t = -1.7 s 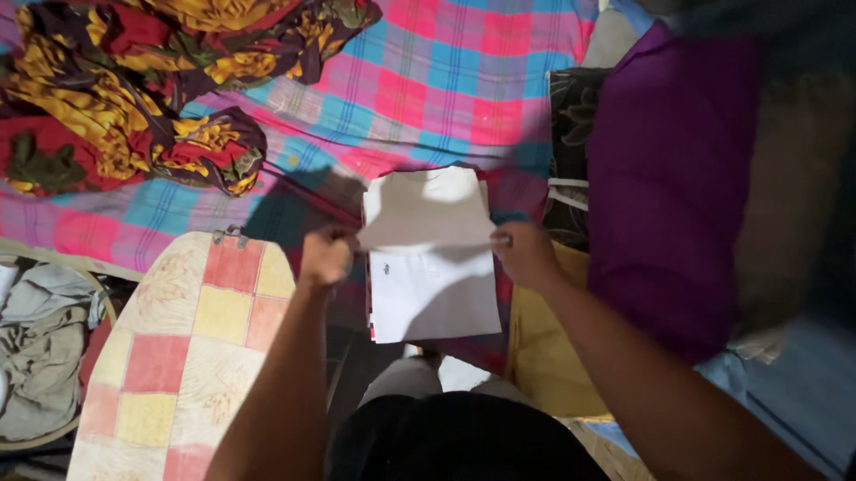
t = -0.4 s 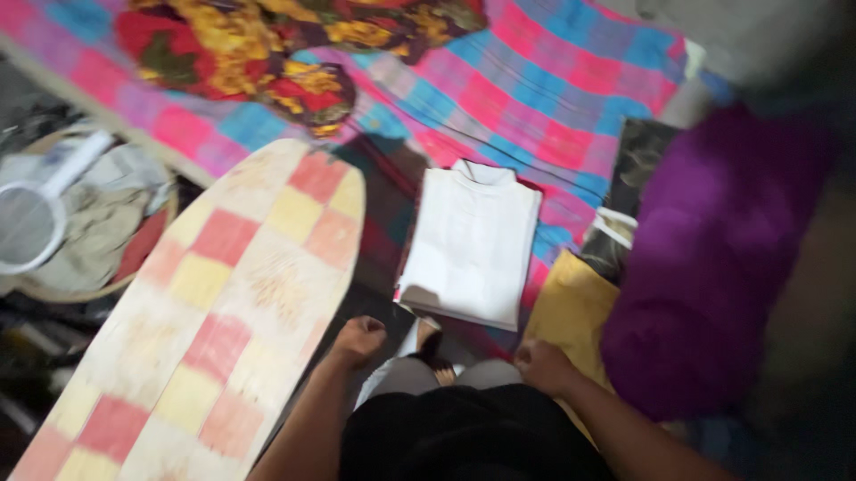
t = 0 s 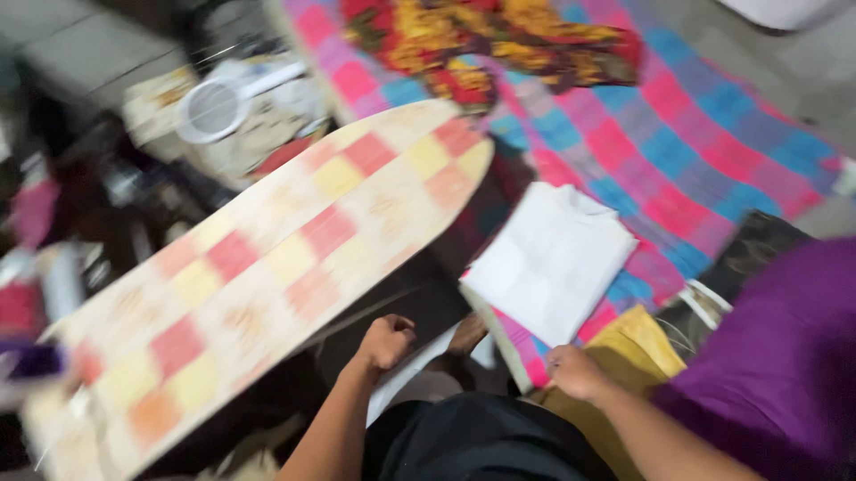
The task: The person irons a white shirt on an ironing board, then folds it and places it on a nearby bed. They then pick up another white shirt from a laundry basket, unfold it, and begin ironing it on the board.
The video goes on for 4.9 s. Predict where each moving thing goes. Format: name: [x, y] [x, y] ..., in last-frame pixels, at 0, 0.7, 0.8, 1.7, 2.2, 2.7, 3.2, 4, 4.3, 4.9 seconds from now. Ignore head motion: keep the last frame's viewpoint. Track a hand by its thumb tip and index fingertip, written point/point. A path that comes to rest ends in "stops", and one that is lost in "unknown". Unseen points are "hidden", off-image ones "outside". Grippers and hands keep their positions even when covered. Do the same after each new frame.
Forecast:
left hand: [410, 335]/[411, 327] outside outside outside outside outside outside outside outside outside
right hand: [550, 366]/[548, 366] [350, 400]/[354, 383] [340, 406]/[344, 388] outside/[252, 470] outside outside outside [356, 428]/[358, 413] outside/[305, 446] outside

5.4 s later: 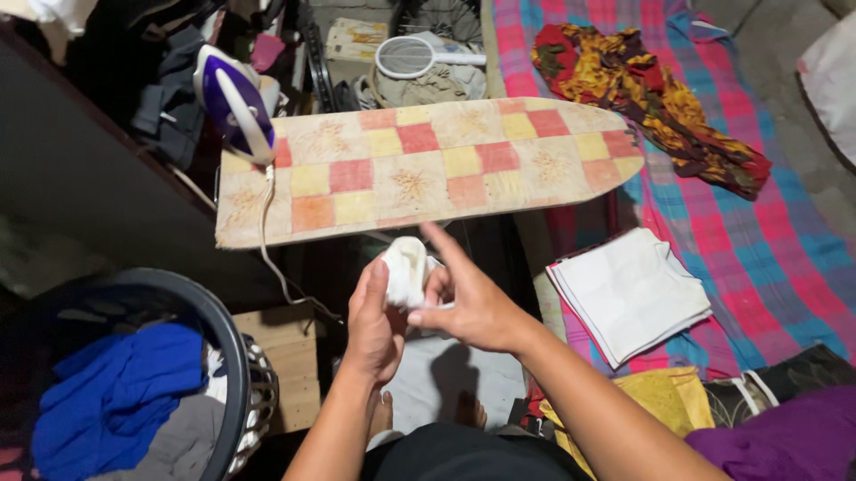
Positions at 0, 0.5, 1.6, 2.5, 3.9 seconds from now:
white shirt: [405, 273] [399, 291] [436, 321] [423, 327] [435, 290]
left hand: [377, 264]/[399, 249] [354, 260]/[359, 252] [458, 318]/[452, 319] [372, 283]/[379, 285] [334, 237]/[331, 234]
right hand: [415, 318]/[422, 231] [434, 299]/[439, 291] [462, 324]/[441, 272] [496, 327]/[492, 311] [521, 221]/[522, 226]

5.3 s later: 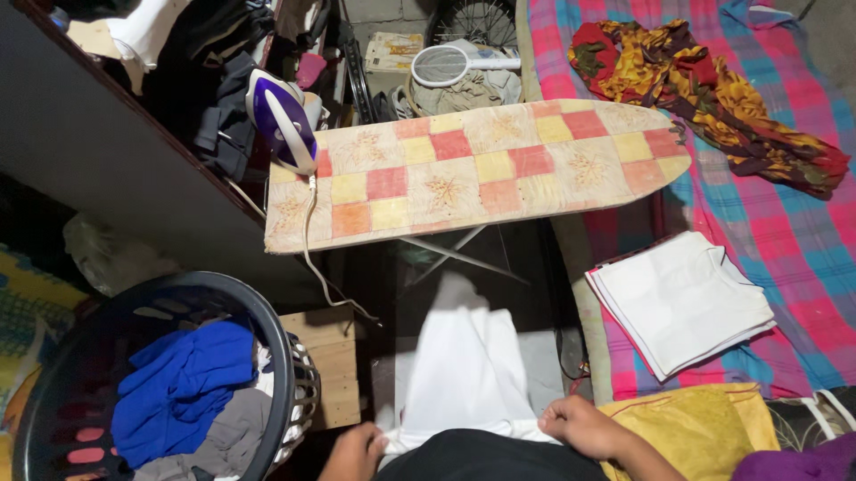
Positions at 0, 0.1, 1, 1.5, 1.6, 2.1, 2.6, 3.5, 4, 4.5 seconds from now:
white shirt: [465, 377] [465, 386] [474, 384] [449, 352] [450, 371] [460, 350] [472, 392] [471, 367] [457, 367] [459, 338]
left hand: [383, 441]/[378, 438] [375, 397]/[374, 394] [378, 348]/[373, 340] [390, 399]/[386, 398] [398, 435]/[386, 432] [389, 292]/[377, 291] [391, 380]/[381, 374] [381, 320]/[371, 314] [395, 447]/[386, 448] [373, 278]/[366, 284]
right hand: [541, 425]/[549, 432] [535, 391]/[546, 403] [540, 345]/[540, 338] [536, 387]/[538, 382] [542, 418]/[550, 419] [527, 293]/[531, 289] [532, 367]/[535, 360] [527, 308]/[531, 304] [535, 418]/[551, 424] [521, 273]/[527, 278]

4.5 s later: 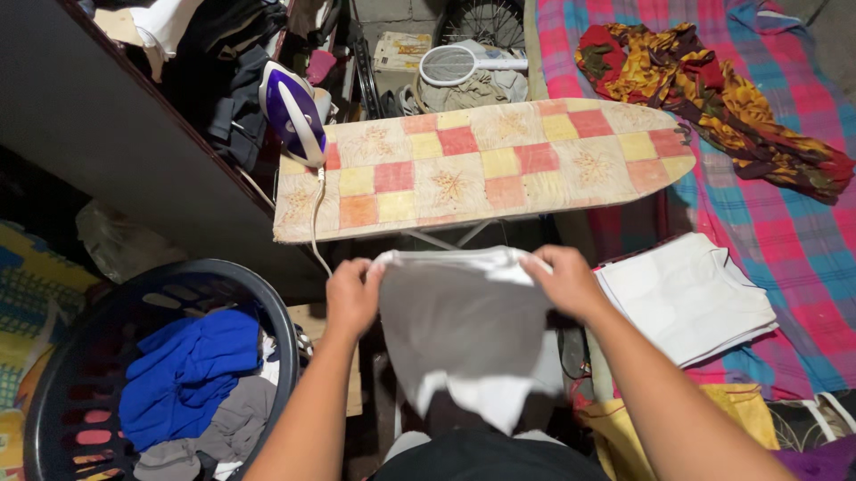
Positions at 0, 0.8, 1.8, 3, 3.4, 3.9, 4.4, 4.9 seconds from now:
white shirt: [464, 331] [439, 312] [442, 317] [465, 383] [441, 319] [462, 367] [442, 359] [458, 322]
left hand: [380, 271]/[373, 278] [361, 261]/[353, 266] [379, 341]/[365, 345] [379, 388]/[372, 389] [377, 304]/[363, 312] [374, 340]/[362, 334] [390, 423]/[374, 422] [385, 258]/[376, 266]
right hand: [526, 268]/[532, 274] [513, 254]/[520, 263] [523, 329]/[525, 333] [528, 361]/[549, 373] [517, 297]/[533, 308] [520, 317]/[534, 329] [531, 389]/[553, 404] [528, 239]/[534, 252]

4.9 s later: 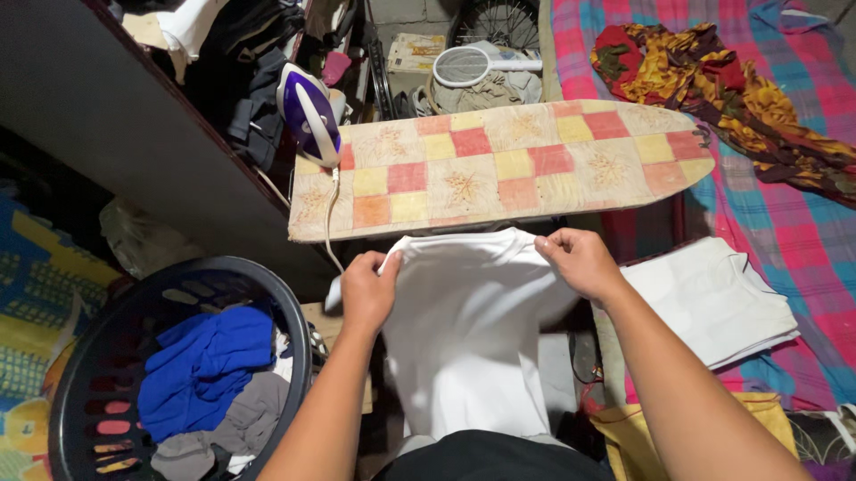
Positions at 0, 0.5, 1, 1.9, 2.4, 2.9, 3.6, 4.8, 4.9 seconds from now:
white shirt: [468, 327] [477, 374] [457, 316] [465, 345] [482, 347] [477, 359] [481, 343] [462, 380] [460, 384]
left hand: [397, 262]/[387, 269] [397, 411]/[390, 417] [401, 342]/[392, 345] [395, 381]/[388, 382] [383, 278]/[378, 281] [400, 412]/[388, 417] [414, 364]/[408, 354] [386, 347]/[381, 343] [388, 320]/[383, 319]
right hand: [541, 245]/[546, 258] [546, 402]/[552, 412] [537, 316]/[538, 320] [540, 364]/[548, 374] [539, 278]/[545, 280] [550, 406]/[560, 415] [569, 330]/[573, 333] [535, 407]/[543, 415] [531, 389]/[535, 396]

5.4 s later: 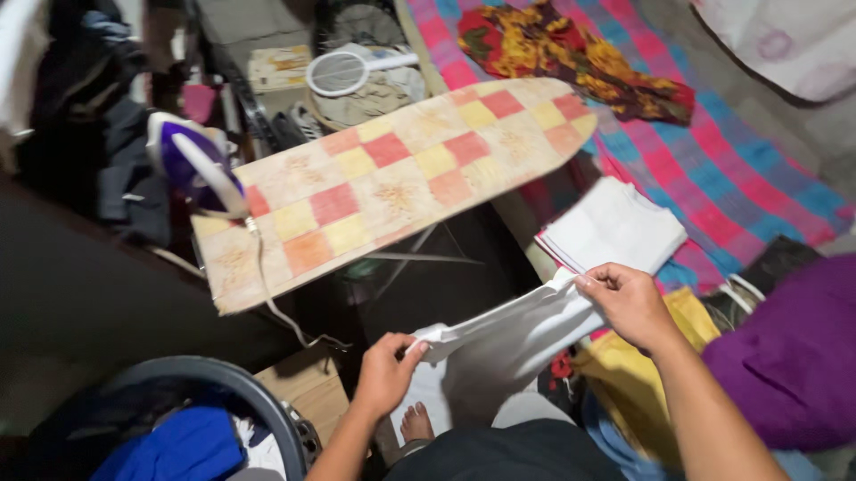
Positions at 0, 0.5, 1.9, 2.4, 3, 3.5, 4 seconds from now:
white shirt: [502, 345] [521, 306] [644, 71] [572, 65] [514, 105] [470, 128] [444, 138]
left hand: [425, 347]/[419, 345] [435, 276]/[429, 274] outside [519, 35]/[521, 39] [428, 76]/[430, 71] [365, 106]/[373, 102] [323, 146]/[325, 142]
right hand: [579, 281]/[579, 286] [604, 295]/[601, 300] [706, 70]/[706, 72] [607, 119]/[610, 120] [518, 146]/[523, 145] [439, 184]/[445, 181] [410, 244]/[402, 233]

